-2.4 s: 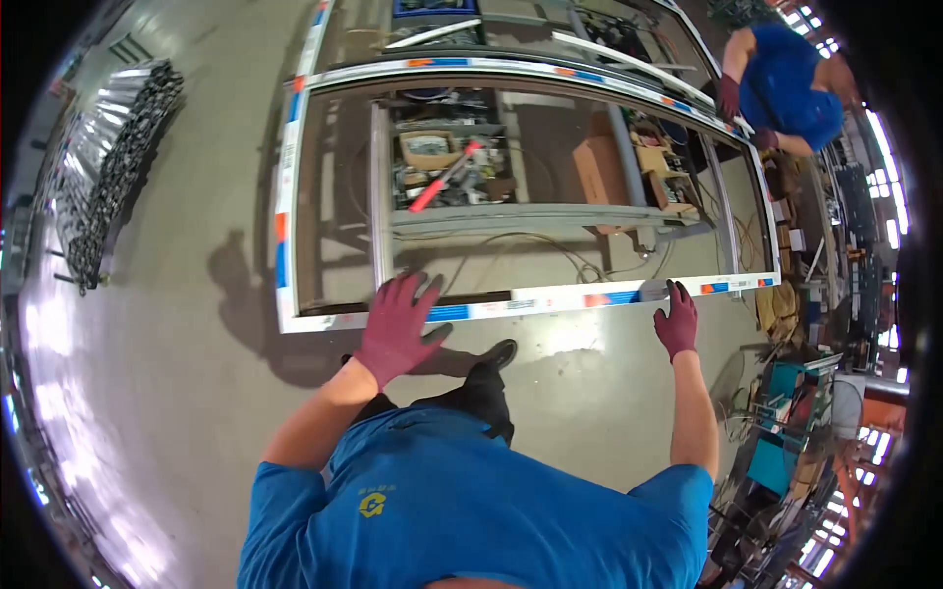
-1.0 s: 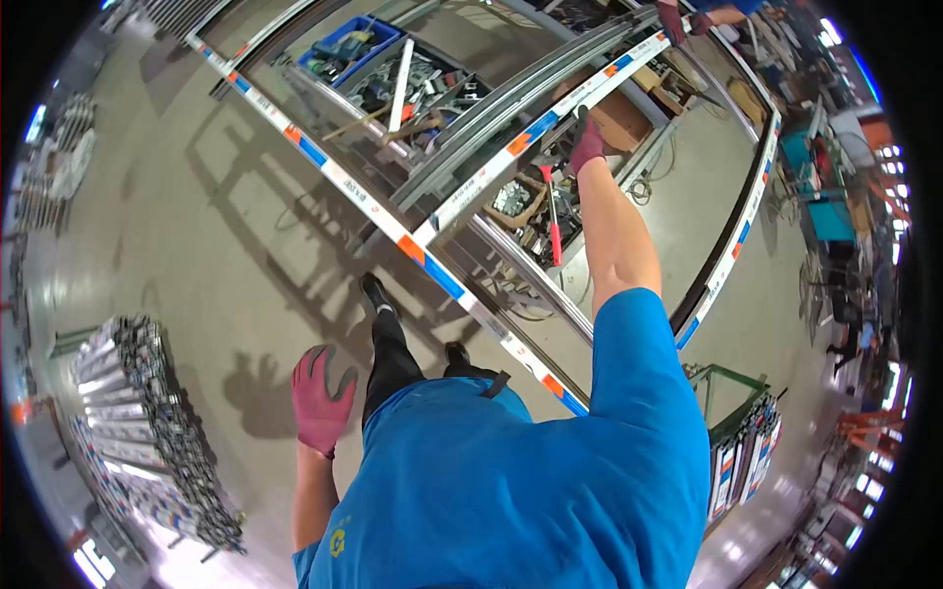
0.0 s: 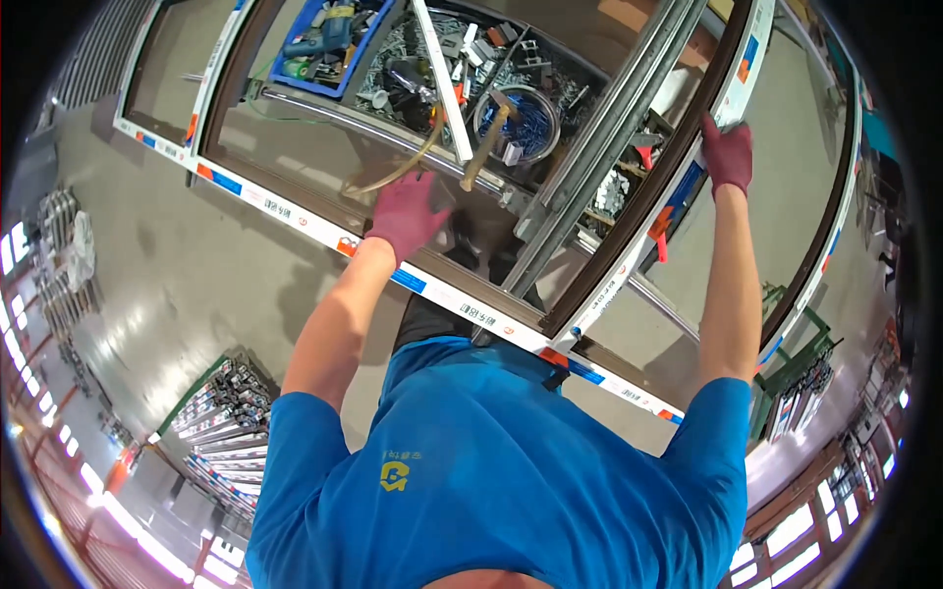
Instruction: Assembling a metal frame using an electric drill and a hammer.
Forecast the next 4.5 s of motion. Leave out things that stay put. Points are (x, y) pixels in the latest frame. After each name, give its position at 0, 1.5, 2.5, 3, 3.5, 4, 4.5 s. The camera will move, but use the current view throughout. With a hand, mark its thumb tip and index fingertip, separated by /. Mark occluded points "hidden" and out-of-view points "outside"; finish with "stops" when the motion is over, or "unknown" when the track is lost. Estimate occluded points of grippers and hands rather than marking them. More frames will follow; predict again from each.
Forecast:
wooden-handled hammer: (486, 144) (522, 134) (690, 216) (698, 203) (700, 204) (698, 231) (700, 230)
left hand: (446, 208)/(430, 176) (465, 173)/(464, 93) (676, 188)/(705, 130) (679, 170)/(711, 120) (679, 161)/(703, 153) (679, 157)/(700, 147) (676, 157)/(695, 145)
right hand: (705, 113)/(734, 122) (508, 124)/(515, 123) (702, 178)/(687, 179) (706, 165)/(695, 166) (707, 166)/(692, 169) (700, 217)/(689, 205) (700, 224)/(690, 212)

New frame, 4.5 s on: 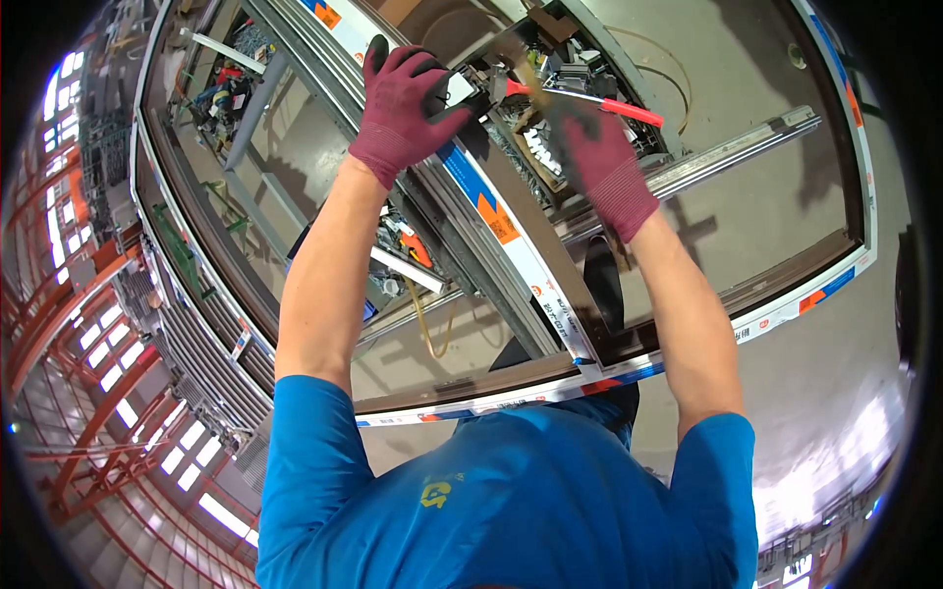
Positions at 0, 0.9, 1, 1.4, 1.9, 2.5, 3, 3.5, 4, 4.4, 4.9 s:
wooden-handled hammer: (557, 130) (552, 156) (593, 130) (555, 170) (586, 239) (467, 247) (410, 262) stops
blue electric drill with yellow tape: (322, 289) (322, 289) (322, 289) (322, 289) (322, 289) (322, 289) (326, 281) (304, 334) (604, 540) (780, 520) (800, 372)
small metal block: (460, 90) (462, 88) (456, 91) (460, 89) (386, 90) hidden hidden hidden hidden hidden hidden
left hand: (464, 114)/(452, 79) (461, 113)/(445, 82) (460, 112)/(444, 81) (461, 111)/(446, 78) (405, 70)/(374, 53) (411, 252)/(396, 248) (334, 306)/(329, 302) (330, 361)/(318, 357) (555, 533)/(547, 516) (750, 503)/(784, 475) (766, 372)/(763, 333)
right hand: (566, 108)/(554, 107) (557, 122)/(549, 119) (567, 126)/(559, 127) (554, 127)/(551, 125) (608, 195)/(589, 195) (455, 230)/(460, 233) (471, 304)/(469, 274) (438, 372)/(428, 343) (672, 517)/(579, 464) (823, 489)/(810, 427) (853, 279)/(860, 240)

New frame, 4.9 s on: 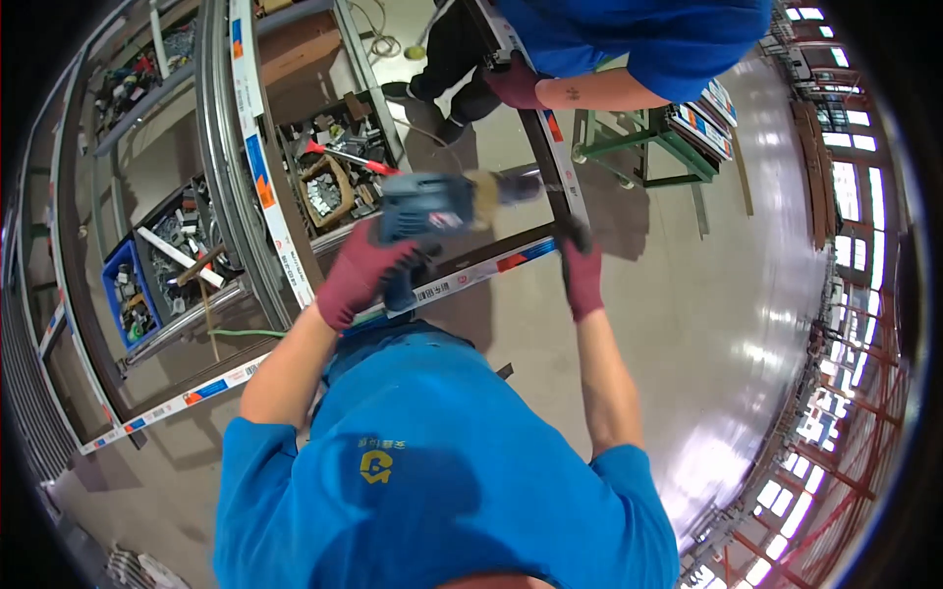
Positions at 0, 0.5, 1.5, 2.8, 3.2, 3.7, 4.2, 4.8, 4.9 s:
blue electric drill with yellow tape: (435, 206) (377, 97) (428, 80) (423, 74) (424, 73) (429, 73) stops
left hand: (429, 242)/(432, 233) (383, 125)/(394, 135) (436, 105)/(444, 116) (438, 92)/(442, 109) (442, 92)/(443, 109) (447, 91)/(448, 109) stops
right hand: (557, 237)/(564, 216) (551, 158)/(566, 145) (555, 149)/(556, 146) stops

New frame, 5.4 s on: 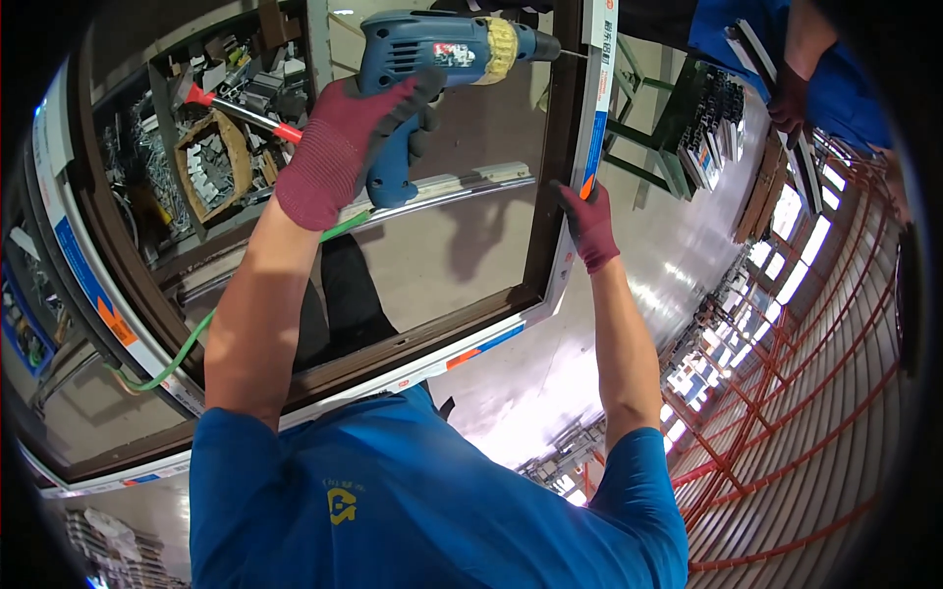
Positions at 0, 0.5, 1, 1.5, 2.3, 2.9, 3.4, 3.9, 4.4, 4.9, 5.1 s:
blue electric drill with yellow tape: (435, 52) (445, 47) (445, 46) (464, 45) (480, 50) (393, 152) (277, 104) (226, 101) (225, 97) (222, 85) (221, 83)
left hand: (436, 79)/(427, 98) (447, 73)/(437, 91) (454, 76)/(436, 98) (472, 76)/(451, 97) (492, 75)/(476, 97) (399, 263)/(350, 194) (106, 222)/(93, 230) (105, 237)/(100, 240) stops
right hand: (558, 189)/(557, 176) (558, 189)/(558, 175) (556, 189)/(557, 176) (557, 188)/(557, 176) (558, 188)/(558, 176) (366, 238)/(389, 153) (344, 117)/(312, 90) (285, 123)/(269, 85) (295, 106)/(276, 82) (286, 102)/(265, 75) (284, 78)/(263, 63)

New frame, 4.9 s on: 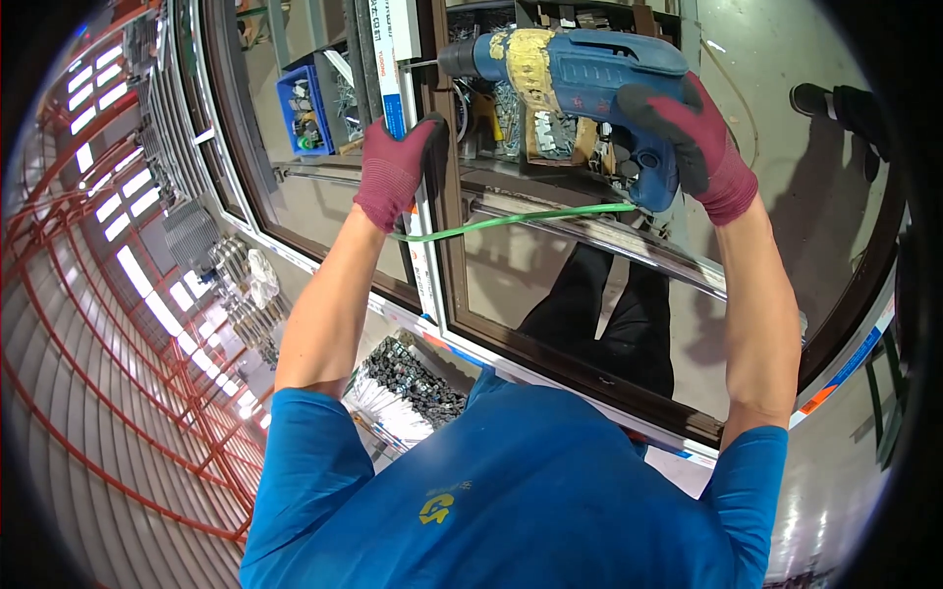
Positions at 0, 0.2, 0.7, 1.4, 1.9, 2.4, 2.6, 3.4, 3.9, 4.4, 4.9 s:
blue electric drill with yellow tape: (585, 74) (586, 74) (571, 76) (558, 74) (617, 107) (588, 98) (589, 96) (579, 112) (575, 108) (558, 87) (559, 85)
left hand: (431, 121)/(421, 124) (433, 121)/(421, 124) (435, 123)/(423, 123) (436, 121)/(426, 124) (428, 130)/(419, 124) (415, 130)/(414, 126) (414, 133)/(411, 128) (401, 157)/(405, 133) (410, 144)/(405, 132) (407, 136)/(399, 127) (410, 132)/(408, 125)
right hand: (639, 124)/(628, 88) (643, 106)/(628, 76) (617, 97)/(608, 63) (603, 94)/(596, 59) (674, 146)/(662, 119) (650, 121)/(634, 98) (645, 133)/(637, 97) (630, 153)/(623, 108) (643, 137)/(625, 95) (626, 96)/(616, 79) (624, 93)/(618, 76)

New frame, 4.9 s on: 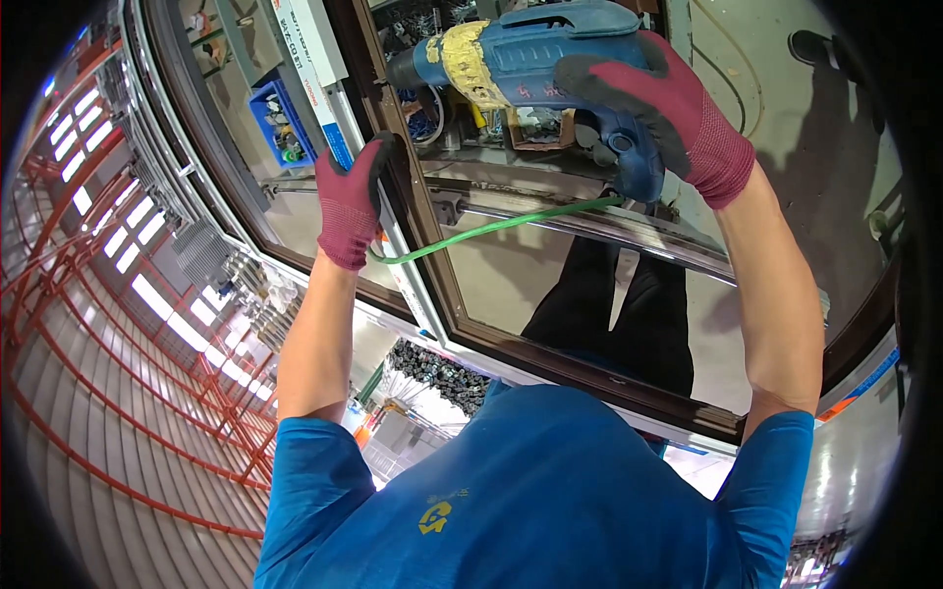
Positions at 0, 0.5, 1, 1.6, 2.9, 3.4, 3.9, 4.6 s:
blue electric drill with yellow tape: (530, 62) (529, 55) (744, 69) (353, 54) (301, 87) stops
black and silver pneumatic screwdriver: hidden hidden (332, 131) (332, 131) (332, 131) (374, 101) (329, 143) (246, 202)
left hand: (372, 146)/(371, 137) (381, 142)/(377, 139) (417, 112)/(394, 110) (287, 305)/(293, 263) (319, 124)/(301, 122) (403, 101)/(398, 97) (333, 129)/(343, 129) (287, 216)/(270, 195)
right hand: (600, 70)/(592, 46) (565, 76)/(549, 50) (772, 293)/(621, 113) (210, 269)/(230, 216) (365, 263)/(349, 238) (394, 111)/(408, 100) (399, 238)/(392, 213) (397, 263)/(392, 236)

